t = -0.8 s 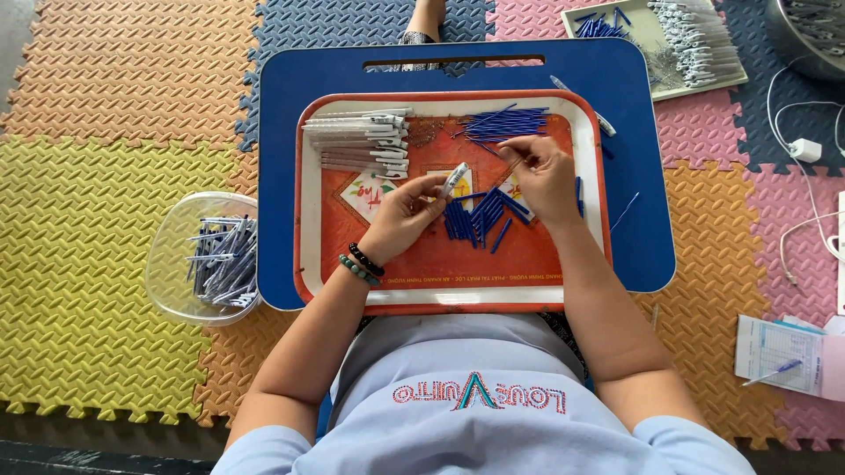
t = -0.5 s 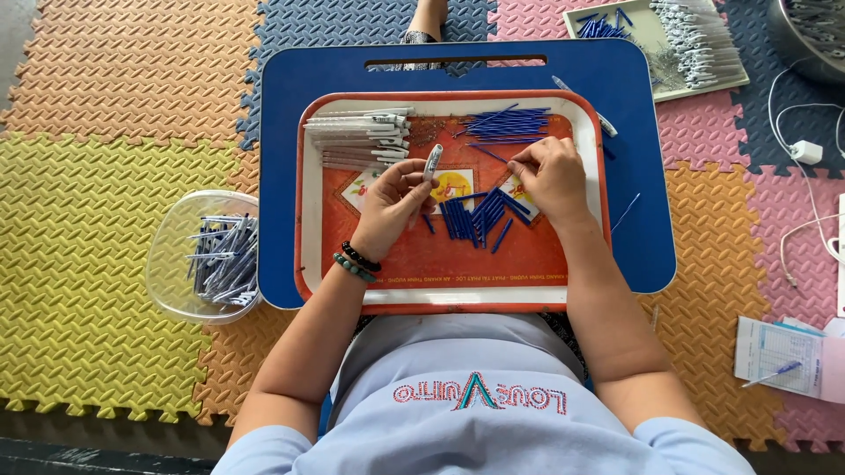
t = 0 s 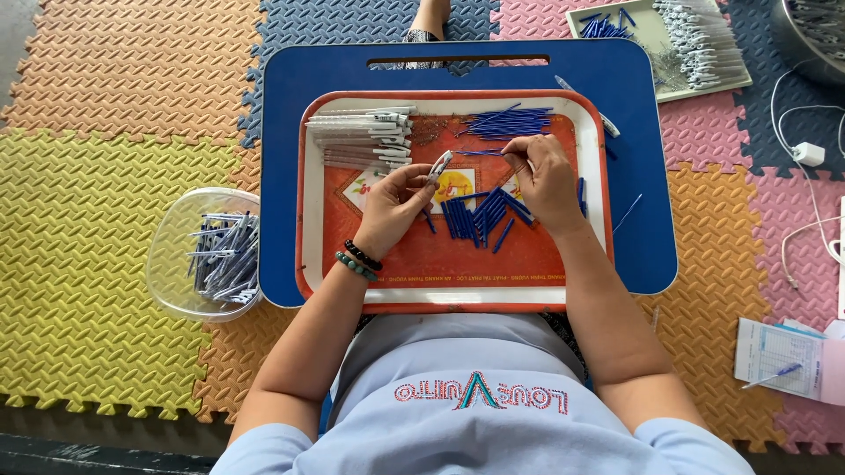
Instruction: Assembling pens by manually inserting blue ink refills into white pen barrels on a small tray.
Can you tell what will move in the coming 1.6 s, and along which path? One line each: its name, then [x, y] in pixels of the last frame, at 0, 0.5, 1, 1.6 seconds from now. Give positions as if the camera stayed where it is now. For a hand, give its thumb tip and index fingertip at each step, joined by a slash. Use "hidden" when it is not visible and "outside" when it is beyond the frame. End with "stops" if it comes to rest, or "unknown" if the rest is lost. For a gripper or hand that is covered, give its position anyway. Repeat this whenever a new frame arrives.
white pen barrel: [436, 173] [444, 186] [433, 173] [437, 192]
right hand: [506, 153]/[505, 155] [513, 142]/[528, 134] [474, 189]/[472, 179] [508, 147]/[502, 151]

